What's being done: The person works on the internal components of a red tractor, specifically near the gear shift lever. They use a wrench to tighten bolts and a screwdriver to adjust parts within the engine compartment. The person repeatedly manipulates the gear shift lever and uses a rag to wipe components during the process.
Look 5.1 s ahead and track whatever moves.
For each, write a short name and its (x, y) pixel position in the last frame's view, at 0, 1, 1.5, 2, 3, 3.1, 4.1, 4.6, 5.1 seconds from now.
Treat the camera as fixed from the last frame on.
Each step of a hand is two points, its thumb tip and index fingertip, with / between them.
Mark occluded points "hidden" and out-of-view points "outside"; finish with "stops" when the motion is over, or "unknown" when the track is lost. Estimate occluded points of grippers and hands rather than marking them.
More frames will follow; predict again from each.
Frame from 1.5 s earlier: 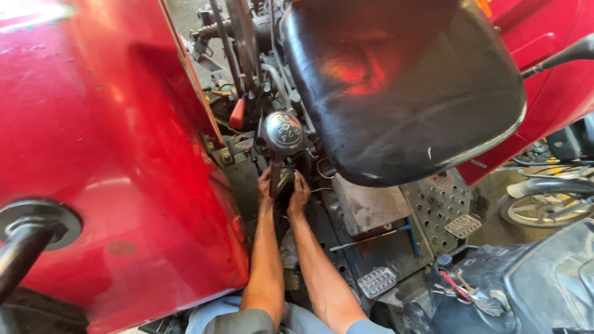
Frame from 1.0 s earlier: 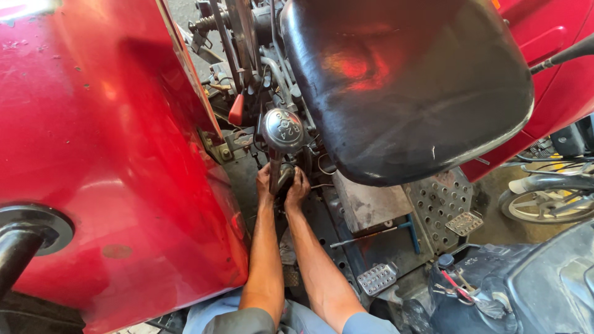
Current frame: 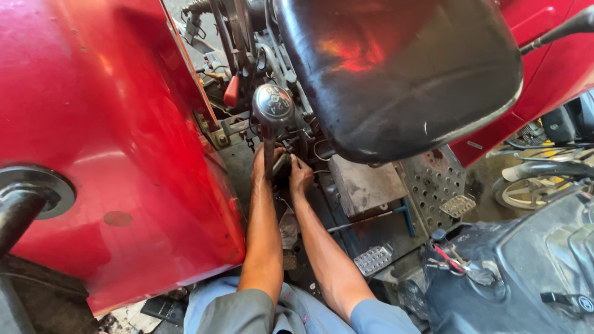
metal hose clamp ring: (281, 165) (284, 154) (284, 154) (286, 164) (287, 168) (286, 168) (282, 173) (273, 186) (255, 192)
left hand: (282, 150)/(282, 147) (282, 147)/(280, 152) (282, 146)/(278, 149) (283, 144)/(278, 142) (277, 157)/(274, 160) (280, 161)/(275, 162) (279, 184)/(265, 172) (270, 191)/(255, 174) (248, 210)/(217, 167)
right hand: (294, 156)/(294, 156) (294, 153)/(292, 152) (294, 156)/(292, 154) (297, 164)/(294, 169) (299, 169)/(299, 172) (297, 167)/(298, 172) (294, 172)/(297, 165) (279, 183)/(280, 171) (287, 170)/(281, 142)

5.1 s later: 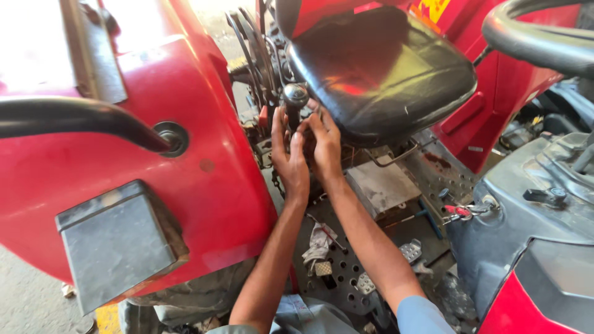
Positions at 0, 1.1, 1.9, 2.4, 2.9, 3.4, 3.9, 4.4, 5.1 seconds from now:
metal hose clamp ring: (297, 130) (336, 194) (326, 201) (329, 208) (337, 209) (343, 213) (341, 195) (331, 194) (335, 202)
silver offset ring wrench: (327, 234) hidden (323, 230) (357, 216) (380, 178) (373, 179) (368, 200) (351, 202) (337, 195)
left hand: (295, 135)/(277, 112) (350, 197)/(342, 172) (329, 198)/(331, 192) (322, 192)/(329, 188) (341, 205)/(346, 202) (351, 213)/(354, 207) (341, 193)/(343, 187) (321, 185)/(324, 179) (321, 191)/(329, 187)
right hand: (313, 115)/(307, 104) (340, 197)/(330, 199) (321, 227)/(323, 223) (355, 214)/(348, 209) (386, 171)/(377, 185) (379, 171)/(374, 184) (368, 194)/(363, 192) (378, 208)/(373, 196) (351, 192)/(346, 191)

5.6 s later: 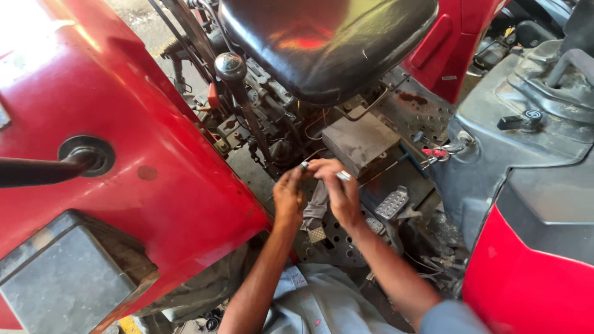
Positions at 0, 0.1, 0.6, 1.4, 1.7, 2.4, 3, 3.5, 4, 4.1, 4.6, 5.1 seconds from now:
metal hose clamp ring: (304, 174) (300, 171) (322, 199) (306, 180) (311, 197) (305, 183) (294, 176) (294, 174) (304, 178) (306, 175) (297, 180) (279, 174)
silver offset ring wrench: (328, 171) (330, 178) (328, 164) (315, 165) (312, 138) (317, 166) (327, 185) (328, 189) (339, 175) (327, 184) (332, 209) (332, 209)
left hand: (296, 172)/(304, 171) (291, 168)/(298, 165) (322, 194)/(328, 195) (297, 174)/(305, 168) (307, 187)/(314, 186) (301, 182)/(309, 180) (287, 174)/(293, 171) (290, 170)/(297, 168) (289, 173)/(297, 163) (289, 176)/(296, 159) (284, 168)/(287, 150) (246, 160)/(267, 145)
right hand: (329, 172)/(320, 176) (351, 184)/(337, 182) (321, 134)/(316, 141) (319, 160)/(318, 160) (299, 128)/(297, 139) (316, 153)/(312, 156) (347, 191)/(337, 182) (325, 201)/(320, 192) (331, 193)/(328, 185) (323, 202)/(321, 192) (313, 196)/(312, 187) (302, 150)/(293, 146)

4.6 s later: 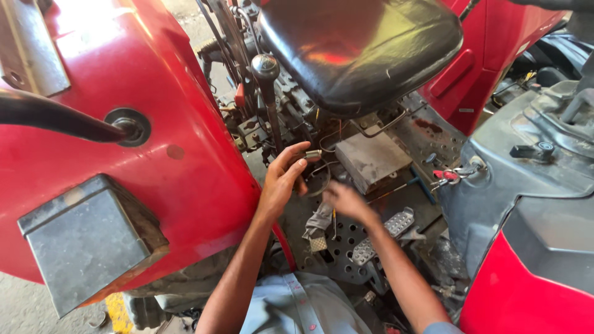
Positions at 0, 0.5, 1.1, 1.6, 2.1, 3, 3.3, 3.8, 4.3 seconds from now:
metal hose clamp ring: (313, 173) (299, 163) (265, 88) (289, 154) (294, 156) (292, 151) stops
left hand: (303, 160)/(307, 144) (270, 145)/(291, 134) (239, 89)/(234, 70) (272, 153)/(274, 146) (283, 155)/(278, 151) (280, 139)/(280, 142) stops
right hand: (323, 196)/(322, 187) (323, 142)/(314, 139) (281, 68)/(280, 70) (301, 150)/(301, 147) (305, 154)/(307, 152) (302, 146)/(304, 146) stops

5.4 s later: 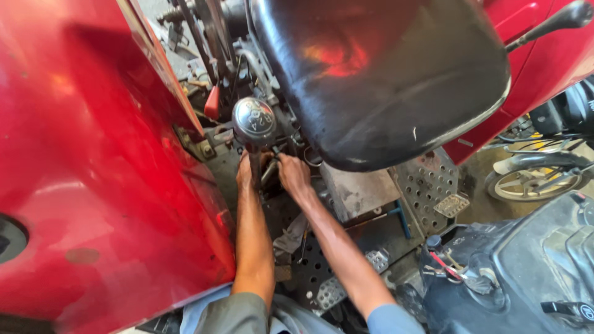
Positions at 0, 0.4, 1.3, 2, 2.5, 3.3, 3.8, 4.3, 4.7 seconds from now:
metal hose clamp ring: (270, 164) (269, 162) (271, 173) (274, 179) (274, 183) (273, 180) (273, 174) (270, 178) (275, 171)
right hand: (279, 162)/(280, 159) (281, 160)/(280, 158) (280, 174)/(285, 161) (285, 175)/(283, 180) (287, 172)/(287, 175) (286, 169)/(286, 168) (285, 165)/(285, 164) (280, 177)/(284, 174) (282, 174)/(287, 167)

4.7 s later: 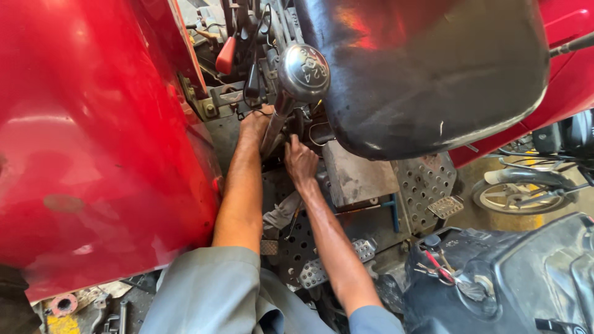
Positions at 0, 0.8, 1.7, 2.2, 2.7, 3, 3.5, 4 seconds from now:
right hand: (286, 143)/(293, 136) (288, 134)/(290, 132) (290, 147)/(288, 157) (296, 141)/(289, 143) (292, 138)/(286, 145) (290, 139)/(286, 152) stops

